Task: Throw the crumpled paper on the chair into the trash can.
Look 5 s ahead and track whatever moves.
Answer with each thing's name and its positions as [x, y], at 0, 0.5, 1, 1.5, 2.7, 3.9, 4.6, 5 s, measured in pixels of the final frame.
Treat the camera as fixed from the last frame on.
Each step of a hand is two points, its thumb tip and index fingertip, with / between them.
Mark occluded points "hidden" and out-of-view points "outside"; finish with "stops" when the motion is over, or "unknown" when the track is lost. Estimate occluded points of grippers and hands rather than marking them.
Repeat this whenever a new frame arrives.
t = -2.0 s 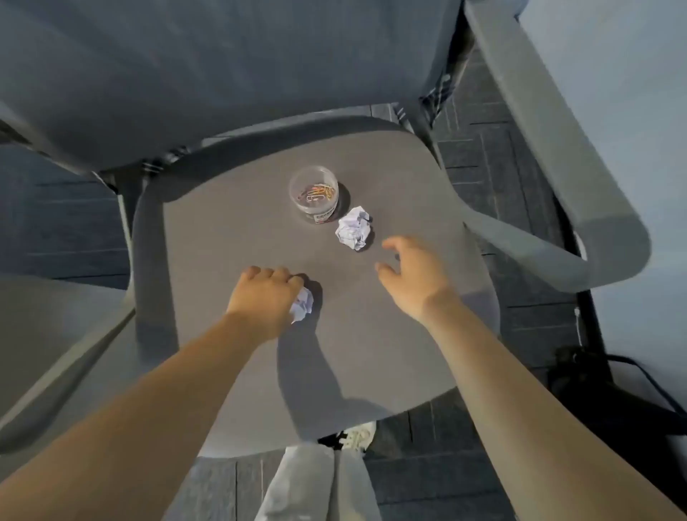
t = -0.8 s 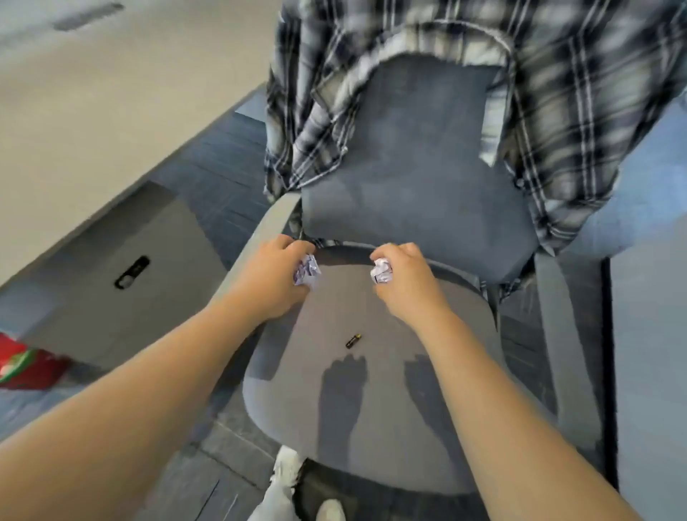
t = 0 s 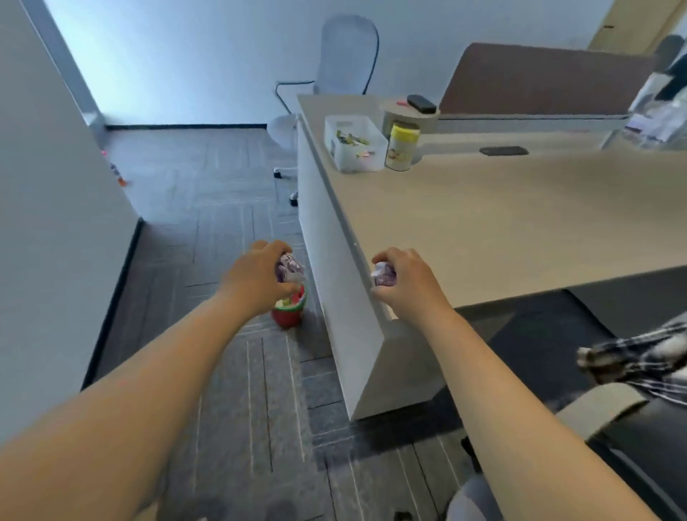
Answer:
crumpled paper ball: [289, 269] [228, 241] [257, 252] [264, 247] hidden hidden hidden hidden
crumpled paper ball: [383, 275] [293, 232] [295, 239] [289, 250] hidden hidden hidden hidden
left hand: [302, 283]/[291, 249] [237, 245]/[224, 229] [262, 250]/[251, 251] [258, 243]/[251, 247] [215, 71]/[212, 72] [266, 58]/[267, 62] [298, 102]/[300, 105] [299, 116]/[301, 118]
right hand: [379, 283]/[372, 262] [287, 241]/[286, 225] [288, 243]/[297, 235] [287, 256]/[290, 249] [243, 85]/[250, 85] [285, 68]/[291, 72] [307, 110]/[313, 111] [312, 123]/[315, 124]

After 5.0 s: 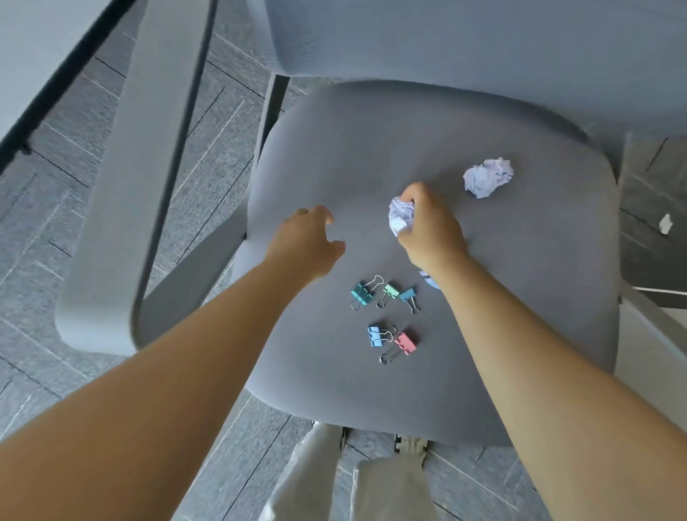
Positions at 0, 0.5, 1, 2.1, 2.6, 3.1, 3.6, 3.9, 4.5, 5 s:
crumpled paper ball: [401, 216] [569, 245] [596, 236] hidden hidden hidden outside outside hidden hidden
crumpled paper ball: [487, 177] [487, 177] [501, 194] hidden hidden outside outside hidden hidden hidden
left hand: [337, 238]/[326, 214] [467, 212]/[492, 153] [512, 206]/[509, 173] unknown
right hand: [413, 223]/[407, 197] [584, 260]/[569, 232] [583, 241]/[611, 228] unknown

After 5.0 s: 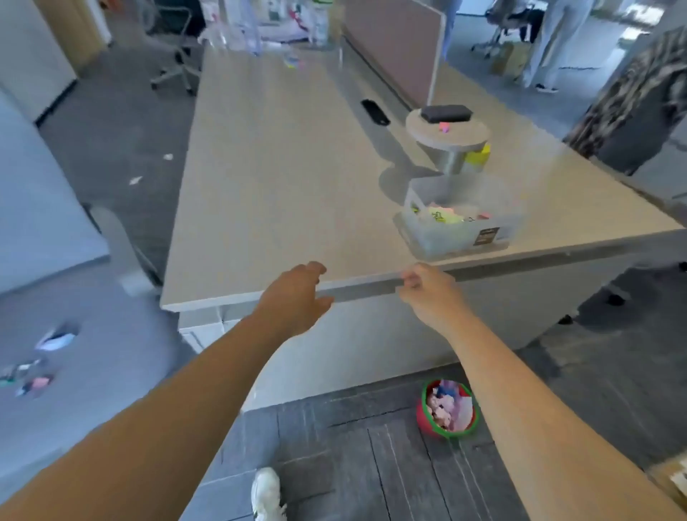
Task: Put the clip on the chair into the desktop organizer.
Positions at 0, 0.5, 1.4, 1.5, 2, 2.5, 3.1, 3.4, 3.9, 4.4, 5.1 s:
bunch of colored binder clips: [26, 378] [26, 378] [26, 378] [26, 378] [36, 379] [38, 377] [65, 362] [32, 365] outside [88, 166] [419, 175]
light blue plastic clip: [56, 341] [56, 341] [56, 341] [56, 341] [57, 340] [64, 339] [77, 327] [75, 325] outside [172, 184] [485, 204]
left hand: [332, 293]/[324, 265] outside [12, 395]/outside [25, 397]/outside [44, 385]/[43, 369] [40, 383]/[41, 382] [65, 365]/[70, 357] [36, 366]/[35, 368] outside [102, 167]/[84, 159] [426, 175]/[421, 172]
right hand: [400, 284]/[399, 278] [46, 319]/[58, 305] [39, 347]/[27, 332] [42, 352]/[24, 338] [62, 344]/[59, 333] [68, 343]/[65, 333] [79, 332]/[80, 321] [76, 330]/[77, 321] outside/[1, 240] [165, 187]/[173, 186] [478, 205]/[490, 197]

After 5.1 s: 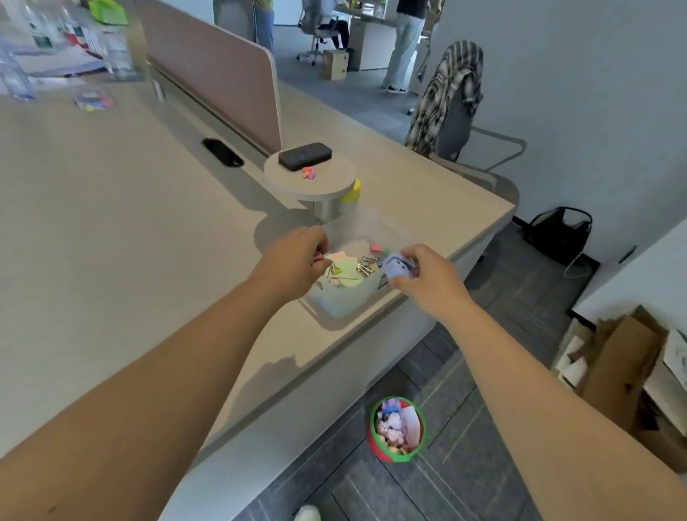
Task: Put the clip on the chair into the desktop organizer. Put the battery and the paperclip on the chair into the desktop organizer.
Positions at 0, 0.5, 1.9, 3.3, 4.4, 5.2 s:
bunch of colored binder clips: [320, 256] [340, 223] hidden hidden hidden hidden
light blue plastic clip: [398, 267] [362, 244] hidden hidden hidden hidden
small black and gold battery: hidden hidden hidden hidden [464, 196] [459, 161]
clear cup of paperclips: hidden hidden hidden [460, 172] [460, 172] [466, 151]
left hand: [329, 254]/[322, 252] [345, 224]/[342, 220] [538, 211]/[527, 207] [543, 148]/[533, 149] [468, 195]/[458, 198] [461, 158]/[455, 162]
right hand: [392, 272]/[398, 255] [358, 241]/[359, 238] [596, 228]/[594, 222] [575, 144]/[570, 143] [476, 181]/[469, 179] [469, 158]/[457, 148]

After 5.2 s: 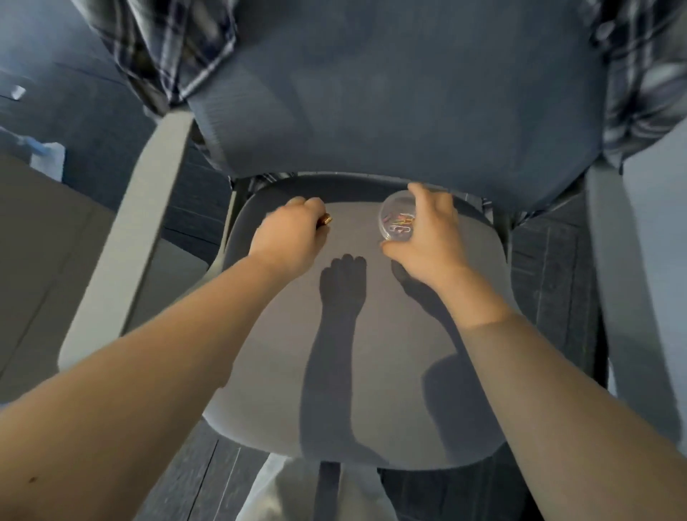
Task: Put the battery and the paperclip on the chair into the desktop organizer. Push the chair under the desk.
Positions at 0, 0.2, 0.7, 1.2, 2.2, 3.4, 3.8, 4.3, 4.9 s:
small black and gold battery: [324, 220] [289, 194] hidden hidden hidden hidden hidden hidden hidden
clear cup of paperclips: [400, 218] [390, 187] hidden hidden hidden hidden hidden hidden hidden
left hand: [324, 216]/[316, 212] [287, 191]/[281, 180] unknown
right hand: [383, 242]/[406, 183] [372, 223]/[392, 129] unknown

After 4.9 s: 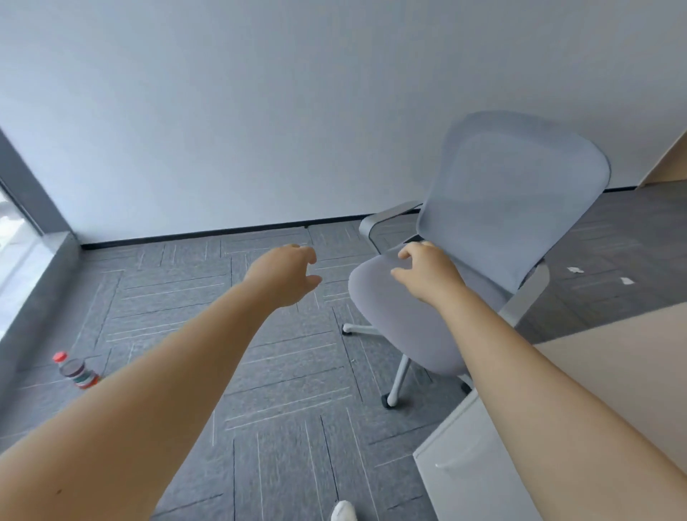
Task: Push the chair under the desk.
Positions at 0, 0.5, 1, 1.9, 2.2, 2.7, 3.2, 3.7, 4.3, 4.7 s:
light gray office chair: [472, 258] [472, 258] [472, 258] [444, 260] [433, 246] [406, 215] [422, 214] [431, 213] [418, 209] [430, 212]
left hand: [319, 273]/[312, 254] [328, 176]/[326, 171] [344, 168]/[346, 167] [373, 190]/[378, 194] [368, 174]/[373, 178] [373, 124]/[383, 126] [422, 110]/[437, 108] [448, 125]/[469, 115] [420, 128]/[437, 120] [424, 127]/[442, 118]
right hand: [397, 265]/[400, 253] [378, 178]/[383, 176] [381, 177]/[390, 182] [387, 214]/[401, 220] [386, 196]/[396, 202] [398, 115]/[408, 126] [426, 117]/[431, 120] [422, 123]/[419, 116] [407, 127]/[410, 125] [417, 136]/[431, 133]

